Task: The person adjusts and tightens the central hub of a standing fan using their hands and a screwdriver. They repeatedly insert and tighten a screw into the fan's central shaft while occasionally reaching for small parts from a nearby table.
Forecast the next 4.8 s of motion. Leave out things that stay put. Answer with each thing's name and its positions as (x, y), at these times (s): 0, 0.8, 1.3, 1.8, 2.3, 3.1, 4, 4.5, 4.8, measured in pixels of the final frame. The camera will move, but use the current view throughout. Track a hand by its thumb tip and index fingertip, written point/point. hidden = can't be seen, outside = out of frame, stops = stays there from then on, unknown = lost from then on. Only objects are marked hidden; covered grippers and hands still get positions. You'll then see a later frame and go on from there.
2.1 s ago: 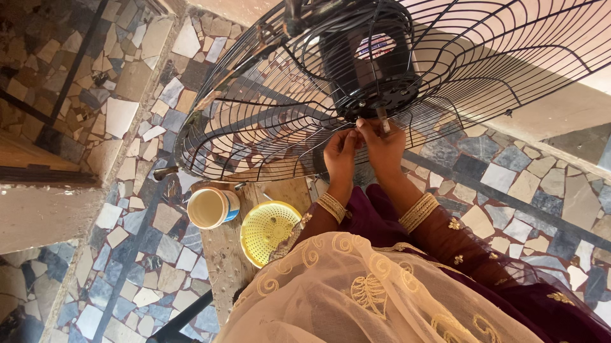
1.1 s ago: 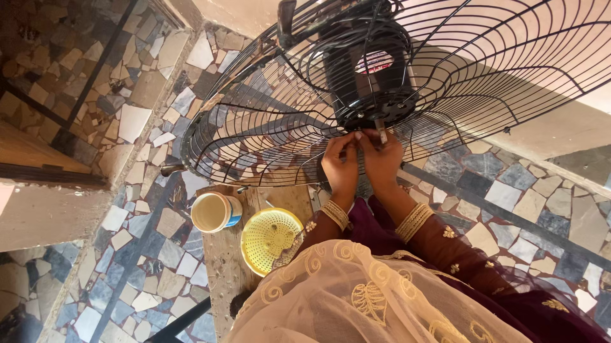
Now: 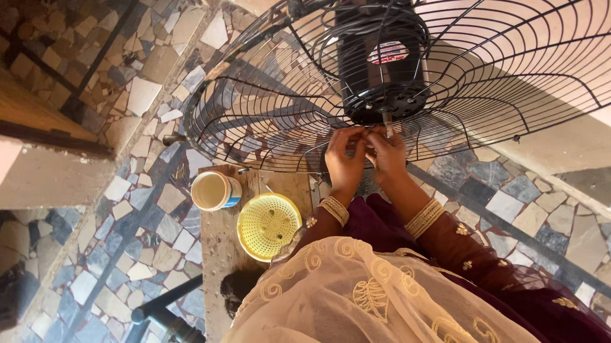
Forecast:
small metal screw: (366, 133) (364, 146) (370, 147) (375, 150) (375, 148) (356, 123) stops
left hand: (361, 139)/(362, 129) (365, 150)/(360, 143) (371, 154)/(366, 149) (376, 155)/(372, 149) (370, 153)/(373, 149) (359, 125)/(353, 123) (357, 126)/(349, 127) stops
right hand: (368, 133)/(372, 134) (371, 142)/(367, 141) (375, 144)/(372, 140) (384, 147)/(377, 146) (381, 150)/(377, 145) (379, 136)/(375, 134) (372, 135)/(369, 137) (363, 123)/(370, 132) (360, 124)/(362, 130)

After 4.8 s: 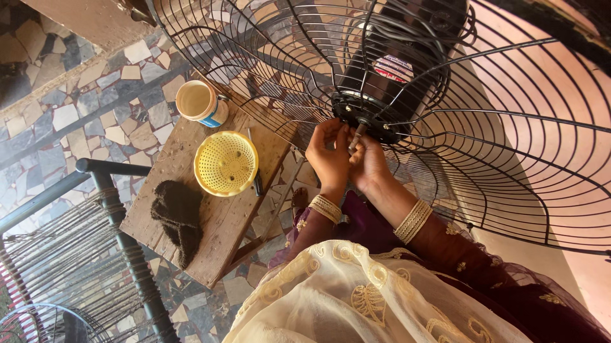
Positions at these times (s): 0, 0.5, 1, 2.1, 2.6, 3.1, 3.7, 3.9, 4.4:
left hand: (344, 126)/(337, 122) (345, 129)/(341, 127) (346, 128)/(342, 124) (347, 127)/(343, 126) (339, 124)/(348, 130) (343, 128)/(352, 129) (344, 126)/(351, 130) (347, 130)/(342, 131) (331, 125)/(345, 133)
right hand: (355, 127)/(353, 134) (357, 128)/(359, 138) (357, 128)/(356, 134) (361, 131)/(355, 139) (361, 133)/(352, 139) (358, 137)/(358, 141) (352, 144)/(351, 144) (349, 142)/(348, 143) (354, 143)/(347, 142)

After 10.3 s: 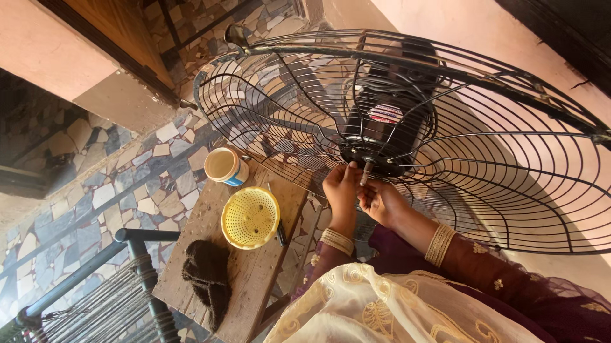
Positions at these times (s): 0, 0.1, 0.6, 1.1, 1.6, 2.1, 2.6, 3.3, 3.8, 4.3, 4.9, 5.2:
small metal screw: hidden hidden hidden hidden hidden hidden hidden hidden hidden (297, 211) (384, 210) (384, 193)
left hand: (353, 162)/(357, 169) (349, 164)/(354, 167) (352, 161)/(354, 165) (349, 161)/(347, 166) (355, 172)/(356, 167) (326, 202)/(327, 200) (255, 213)/(256, 209) (254, 218)/(254, 209) (250, 216)/(250, 215) (298, 217)/(294, 212) (382, 228)/(382, 208) (377, 218)/(377, 208)
right hand: (367, 180)/(364, 183) (372, 179)/(366, 183) (367, 183)/(359, 187) (365, 182)/(358, 186) (372, 182)/(364, 182) (370, 167)/(370, 169) (348, 199)/(345, 198) (297, 226)/(298, 225) (289, 228)/(290, 226) (300, 214)/(299, 213) (390, 211)/(388, 208) (394, 197)/(394, 195)

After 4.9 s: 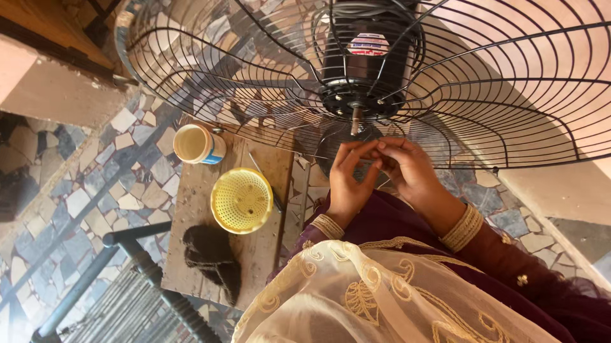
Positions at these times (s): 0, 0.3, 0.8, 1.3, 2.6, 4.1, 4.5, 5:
small metal screw: (377, 145) (374, 128) (384, 127) (381, 131) (368, 134) (391, 116) (383, 122) (392, 126)
left hand: (378, 164)/(374, 142) (371, 155)/(369, 144) (377, 154)/(376, 146) (370, 161)/(374, 155) (363, 137)/(363, 138) (389, 119)/(384, 118) (383, 124)/(379, 122) (392, 130)/(386, 127)
right hand: (383, 145)/(380, 143) (385, 130)/(385, 128) (395, 130)/(393, 127) (386, 136)/(388, 132) (376, 135)/(376, 138) (411, 107)/(406, 110) (420, 87)/(419, 90) (400, 130)/(395, 122)

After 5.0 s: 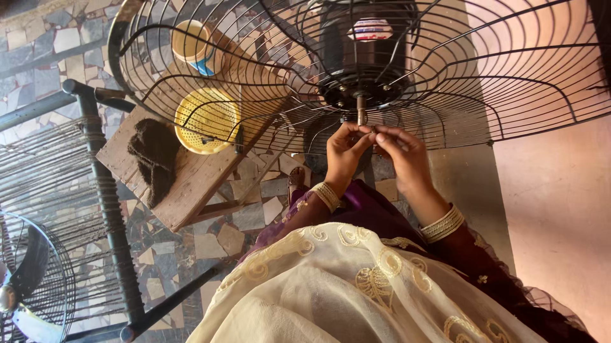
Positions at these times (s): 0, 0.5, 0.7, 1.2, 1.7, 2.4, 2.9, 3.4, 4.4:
black standing fan with wire guard: (363, 78) (363, 78) (362, 85) (373, 85) (371, 88) (370, 93) stops
small metal screw: (374, 132) (384, 116) (380, 114) (388, 109) (381, 113) stops
left hand: (372, 136)/(369, 131) (344, 121)/(334, 110) (327, 113)/(308, 105) (332, 119)/(319, 106) (335, 128)/(319, 107) (336, 131)/(317, 110) (334, 130)/(315, 111) (336, 133)/(317, 114) (339, 132)/(317, 114)
right hand: (378, 139)/(378, 131) (382, 120)/(387, 115) (379, 117)/(383, 116) (387, 110)/(390, 113) (386, 116)/(386, 116) (386, 119)/(382, 119) (384, 117)/(375, 120) (383, 119)/(387, 124) (390, 118)/(378, 126)

